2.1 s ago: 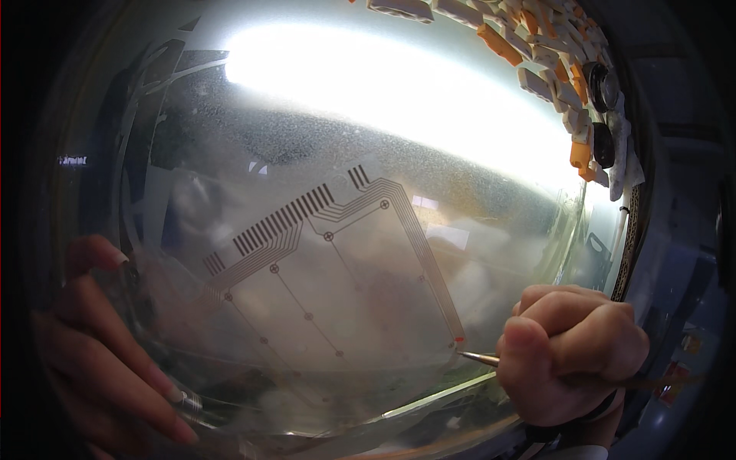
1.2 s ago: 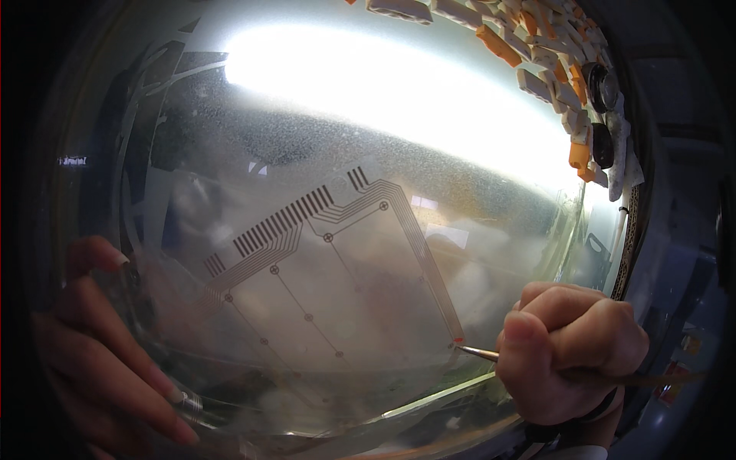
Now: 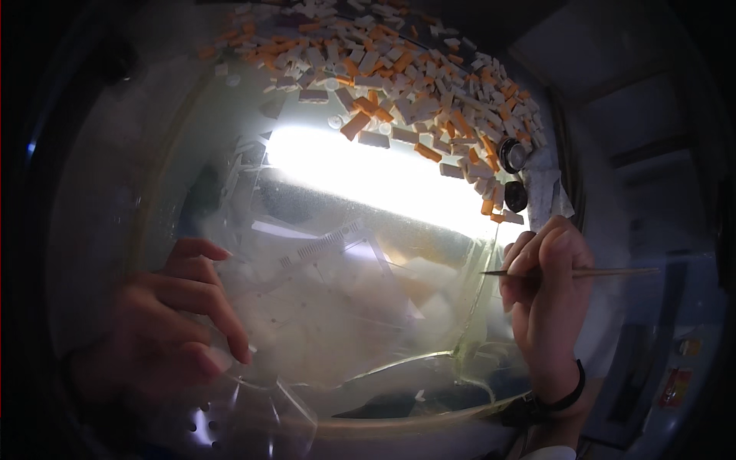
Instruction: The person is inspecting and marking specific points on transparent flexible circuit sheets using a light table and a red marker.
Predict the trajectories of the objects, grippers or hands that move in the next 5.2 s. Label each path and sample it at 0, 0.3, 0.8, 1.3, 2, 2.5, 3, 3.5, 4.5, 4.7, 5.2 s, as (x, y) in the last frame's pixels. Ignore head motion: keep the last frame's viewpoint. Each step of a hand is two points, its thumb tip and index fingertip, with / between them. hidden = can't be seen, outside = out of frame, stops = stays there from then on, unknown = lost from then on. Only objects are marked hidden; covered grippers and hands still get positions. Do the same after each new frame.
thin wooden-handled brush: (572, 273) hidden hidden hidden hidden hidden (553, 234) stops
transparent flexible circuit sheet: (293, 345) (269, 365) (245, 385) (233, 386) (229, 382) (235, 381) (253, 386) (256, 385) (191, 326) (195, 321) (208, 308)
small white block: hidden hidden hidden hidden (453, 135) (452, 244) (411, 338) (396, 332) stops
left hand: (230, 369)/(199, 376) (230, 352)/(208, 373) (252, 353)/(253, 360) (262, 360)/(257, 345) (262, 359)/(264, 341) (266, 354)/(260, 342) (255, 352)/(246, 351) (245, 340)/(271, 278) (94, 409)/(97, 390) (104, 406)/(110, 384) (101, 418)/(99, 410)
right hand: (543, 229)/(529, 270) (596, 191)/(594, 185) (556, 205)/(549, 177) (475, 158)/(470, 144) (461, 149)/(456, 136) (469, 225)/(462, 217) (430, 314)/(429, 312) (441, 259)/(446, 254) (470, 221)/(465, 216) (469, 222)/(465, 217) (431, 252)/(423, 237)

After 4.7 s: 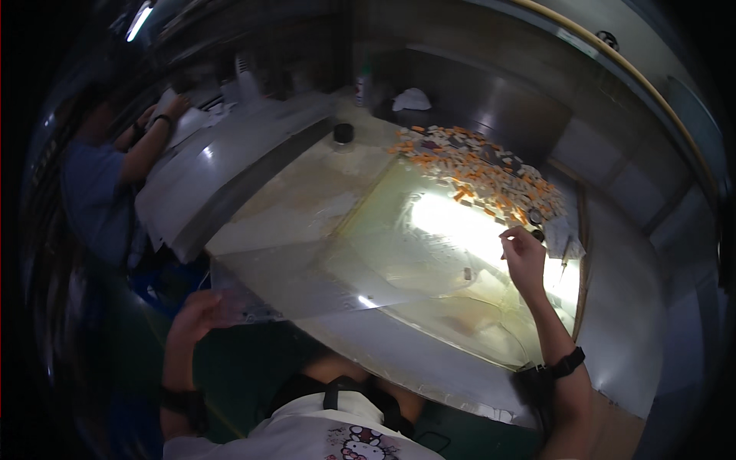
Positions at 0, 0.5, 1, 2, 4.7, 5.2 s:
transparent flexible circuit sheet: (339, 279) (346, 282) (353, 260) (615, 360) hidden hidden
left hand: (215, 295)/(229, 293) (197, 302)/(199, 299) (205, 299)/(199, 279) (590, 330)/(579, 336) (253, 158)/(250, 139) (253, 155)/(250, 149)
right hand: (505, 239)/(503, 238) (486, 248)/(483, 245) (477, 257)/(475, 236) (654, 408)/(656, 405) (566, 306)/(573, 272) unknown

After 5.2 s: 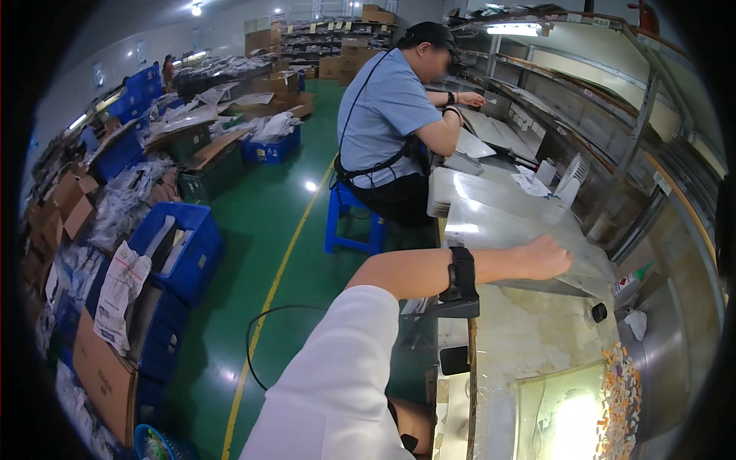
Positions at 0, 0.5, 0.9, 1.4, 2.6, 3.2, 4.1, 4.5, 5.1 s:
transparent flexible circuit sheet: (529, 245) (555, 289) (498, 384) (517, 434) (564, 444) (555, 440) (544, 447) (540, 450) (534, 440)
left hand: (553, 267)/(555, 259) (597, 313)/(597, 305) (496, 454)/(506, 438) outside/(566, 446) (592, 405)/(556, 427) (564, 432)/(549, 428) (548, 439)/(549, 432) (535, 443)/(545, 443) (537, 438)/(547, 434)

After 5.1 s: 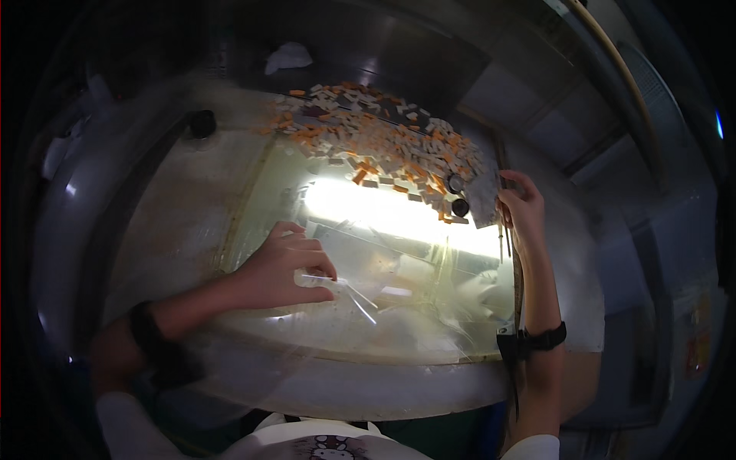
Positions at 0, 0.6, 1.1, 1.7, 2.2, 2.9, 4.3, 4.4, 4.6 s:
thin wooden-handled brush: (506, 223) hidden hidden (509, 193) (507, 189) (509, 188) (497, 189) stops
transparent flexible circuit sheet: (328, 305) (286, 320) (273, 330) (350, 283) (349, 277) (349, 274) (340, 277) (341, 278) (340, 284)
left hand: (327, 298)/(328, 281) (346, 269)/(341, 266) (333, 293)/(330, 280) (316, 312)/(328, 286) (312, 298)/(325, 281) (309, 286)/(321, 284) (310, 297)/(325, 283) stops
right hand: (501, 197)/(500, 180) (465, 174)/(465, 170) (473, 179)/(476, 175) (481, 191)/(486, 190) (477, 192)/(484, 203) (474, 193)/(483, 205) (479, 187)/(483, 194) (480, 188)/(484, 195) (484, 189)/(484, 193)

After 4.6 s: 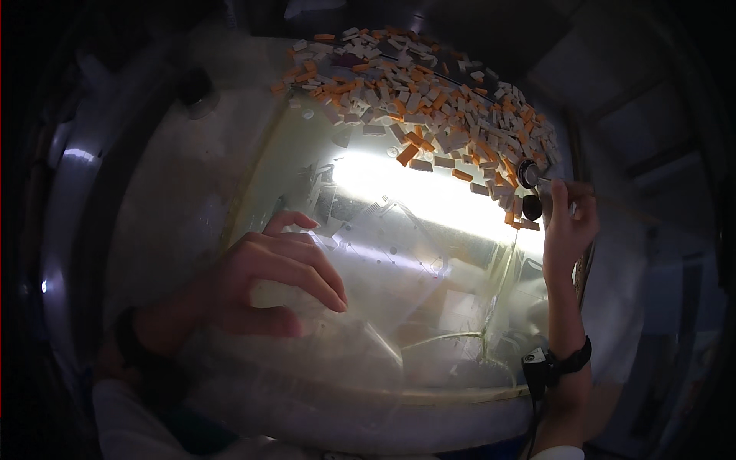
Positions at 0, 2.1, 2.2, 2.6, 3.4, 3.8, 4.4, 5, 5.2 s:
thin wooden-handled brush: (575, 186) (501, 284) (500, 284) (500, 284) (501, 280) (504, 256) (534, 238) (572, 226) (569, 235)
transparent flexible circuit sheet: (354, 316) hidden hidden hidden (376, 297) (376, 294) (367, 311) (361, 336) (357, 333)
right hand: (559, 183)/(558, 187) (461, 267)/(487, 281) (462, 267)/(487, 281) (461, 267)/(487, 281) (464, 263)/(491, 279) (476, 246)/(501, 263) (489, 214)/(494, 245) (572, 208)/(572, 186) (571, 210)/(569, 185)

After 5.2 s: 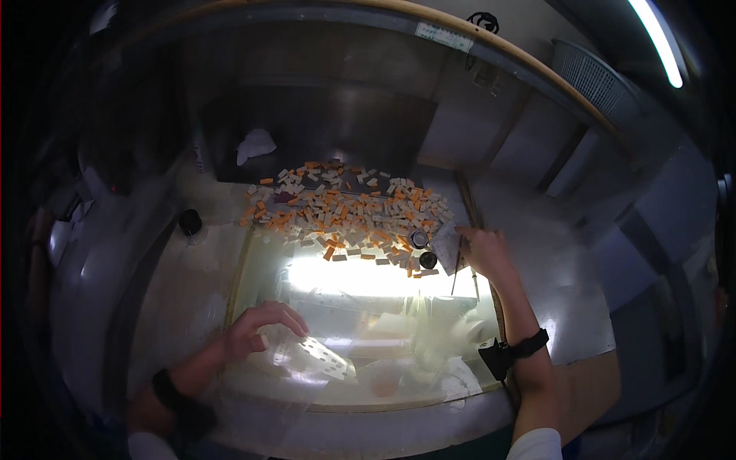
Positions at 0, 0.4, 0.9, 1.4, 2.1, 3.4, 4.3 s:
transparent flexible circuit sheet: (311, 351) (311, 348) (308, 344) (306, 346) (309, 336) (305, 338) (262, 382)
small orange block: hidden hidden hidden (384, 277) (357, 320) stops
left hand: (267, 344)/(302, 335) (283, 350)/(303, 326) (286, 352)/(306, 327) (285, 353)/(305, 325) (279, 355)/(301, 326) (287, 344)/(297, 287) (188, 416)/(162, 375)
right hand: (468, 249)/(461, 232) (449, 224)/(449, 216) (438, 211)/(442, 208) (395, 274)/(396, 270) (367, 318)/(365, 315) (371, 291)/(364, 285) (357, 312)/(349, 286)

